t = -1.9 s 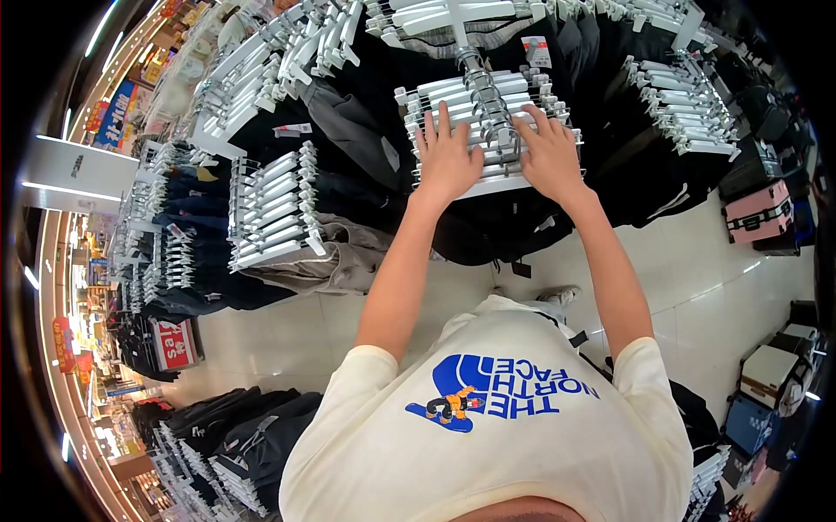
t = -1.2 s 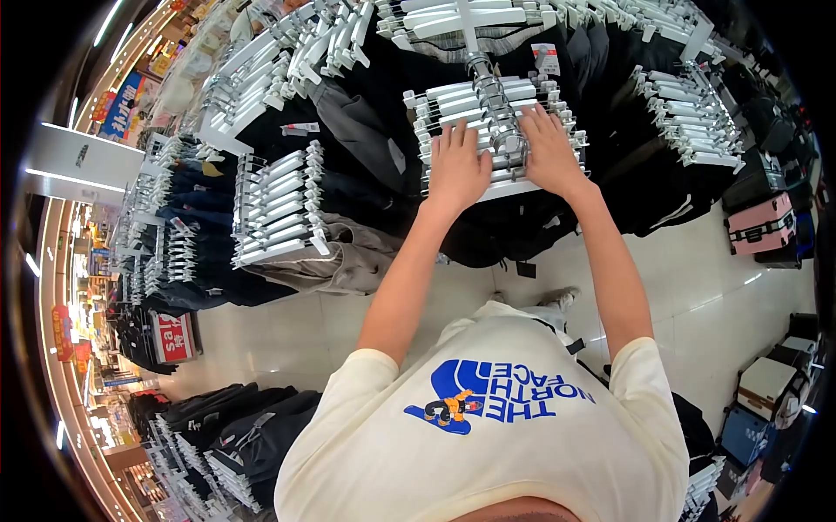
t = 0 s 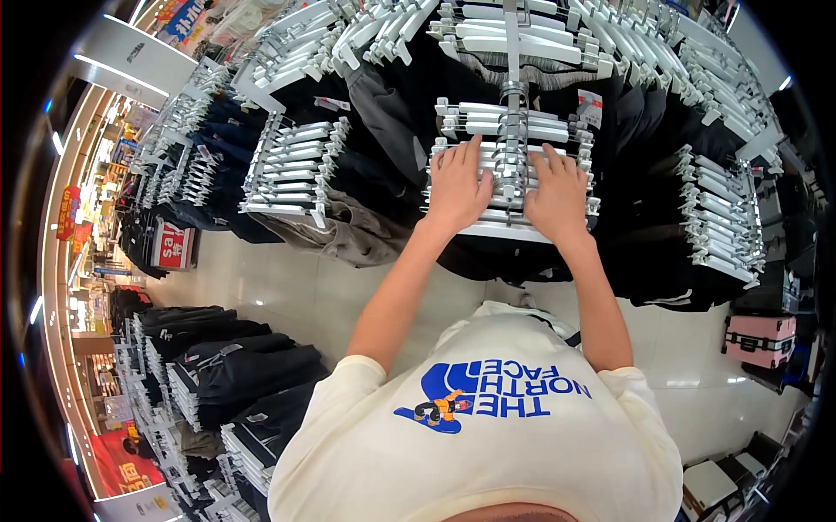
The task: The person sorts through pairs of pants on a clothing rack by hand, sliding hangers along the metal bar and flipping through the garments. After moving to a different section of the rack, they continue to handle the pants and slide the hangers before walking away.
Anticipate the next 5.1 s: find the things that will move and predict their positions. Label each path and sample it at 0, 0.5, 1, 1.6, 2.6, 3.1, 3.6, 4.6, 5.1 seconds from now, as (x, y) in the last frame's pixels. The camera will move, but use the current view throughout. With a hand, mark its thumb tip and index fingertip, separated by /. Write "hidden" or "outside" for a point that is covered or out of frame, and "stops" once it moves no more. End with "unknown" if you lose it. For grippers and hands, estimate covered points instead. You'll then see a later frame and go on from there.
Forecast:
left hand: (487, 179)/(478, 137) (486, 166)/(486, 128) (480, 182)/(489, 137) (484, 155)/(488, 122) (479, 150)/(486, 111) (477, 144)/(483, 106) (470, 150)/(483, 108) (474, 128)/(473, 114) (484, 125)/(480, 115)
right hand: (536, 193)/(536, 154) (544, 166)/(540, 135) (542, 165)/(546, 140) (536, 157)/(541, 127) (536, 143)/(538, 120) (535, 142)/(538, 120) (534, 142)/(536, 119) (599, 91)/(600, 98) (570, 147)/(595, 114)

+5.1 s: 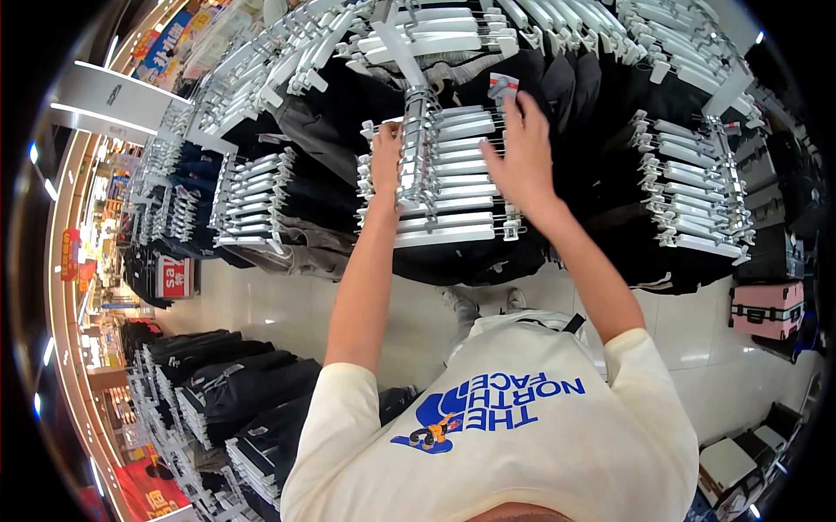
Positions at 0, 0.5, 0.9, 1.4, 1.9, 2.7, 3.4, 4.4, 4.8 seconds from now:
left hand: (408, 134)/(405, 124) (406, 154)/(408, 116) (410, 157)/(403, 127) (411, 156)/(402, 126) (407, 155)/(403, 125) (402, 146)/(404, 122) (403, 147)/(404, 121) (412, 147)/(402, 122) (408, 155)/(405, 125)
right hand: (485, 141)/(506, 98) (458, 184)/(459, 155) stops

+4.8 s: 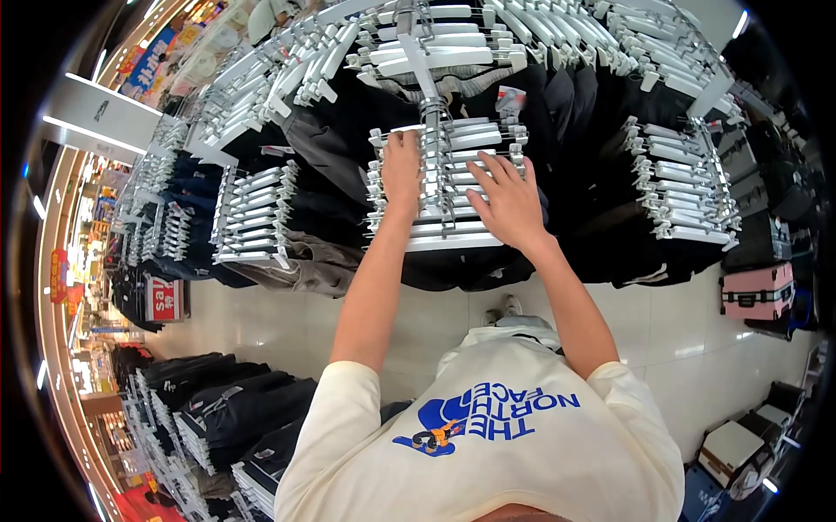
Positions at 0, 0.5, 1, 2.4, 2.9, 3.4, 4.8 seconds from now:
left hand: (416, 166)/(414, 136) (417, 158)/(417, 135) (411, 151)/(415, 128) (421, 148)/(409, 128) (418, 150)/(408, 130) (410, 150)/(412, 134) (408, 154)/(412, 133)

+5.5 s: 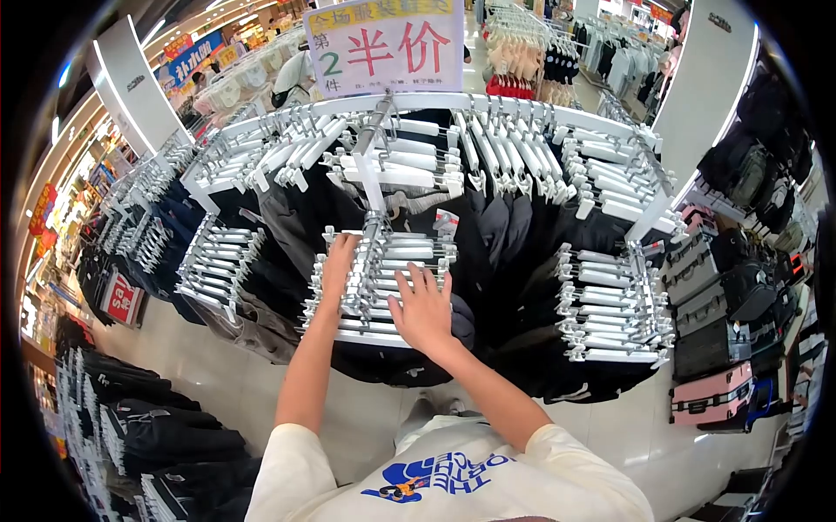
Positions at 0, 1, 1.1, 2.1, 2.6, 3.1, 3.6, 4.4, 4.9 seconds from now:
left hand: (355, 256)/(362, 240) (355, 253)/(361, 236) (357, 253)/(359, 237) (543, 370)/(557, 351) (602, 355)/(618, 337) (604, 353)/(618, 334) (601, 362)/(617, 342) (609, 372)/(613, 356) (618, 350)/(623, 334)
right hand: (393, 300)/(401, 275) (394, 298)/(402, 274) (394, 297)/(403, 273) (489, 378)/(490, 363) (652, 354)/(659, 344) (647, 343)/(652, 333) (648, 348)/(654, 337) (647, 361)/(650, 345) (649, 358)/(652, 343)

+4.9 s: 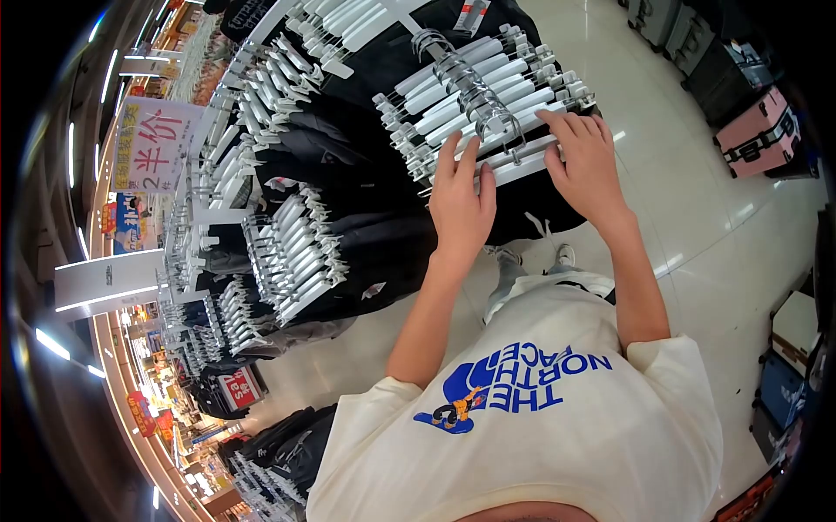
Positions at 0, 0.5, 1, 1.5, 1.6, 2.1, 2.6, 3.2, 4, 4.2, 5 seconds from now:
left hand: (485, 166)/(478, 142) (491, 172)/(492, 144) (491, 171)/(488, 141) (489, 167)/(468, 135) (490, 166)/(471, 135) (490, 172)/(477, 140) (485, 163)/(470, 137) (483, 152)/(465, 127) (484, 146)/(461, 123) (483, 143)/(461, 123) (477, 141)/(455, 119)
right hand: (555, 143)/(543, 122) (558, 143)/(543, 119) (556, 139)/(542, 125) (551, 133)/(545, 121) (542, 131)/(534, 115) (543, 139)/(539, 125) (537, 138)/(519, 107) (542, 126)/(526, 107) (540, 132)/(526, 107) (536, 129)/(513, 94) (533, 126)/(511, 95)

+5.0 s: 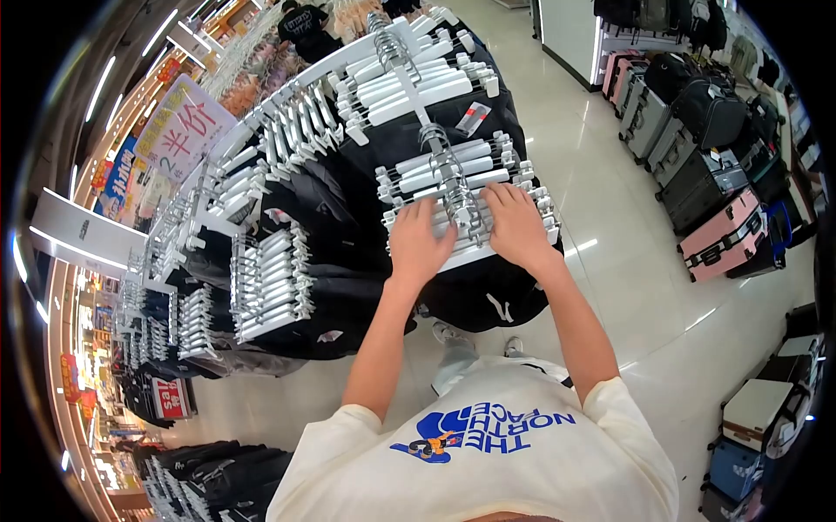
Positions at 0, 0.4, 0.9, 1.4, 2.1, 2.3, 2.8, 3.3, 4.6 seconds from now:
left hand: (449, 226)/(436, 204) (436, 213)/(433, 189) (442, 210)/(433, 194) (439, 204)/(429, 193) (420, 180)/(413, 160) (420, 182)/(418, 167) (419, 182)/(418, 171) (420, 183)/(418, 170) (403, 100)/(397, 88)
right hand: (497, 222)/(485, 193) (497, 217)/(481, 172) (501, 214)/(483, 177) (476, 185)/(470, 166) (470, 178)/(460, 152) (477, 177)/(461, 151) (469, 175)/(460, 149) stops

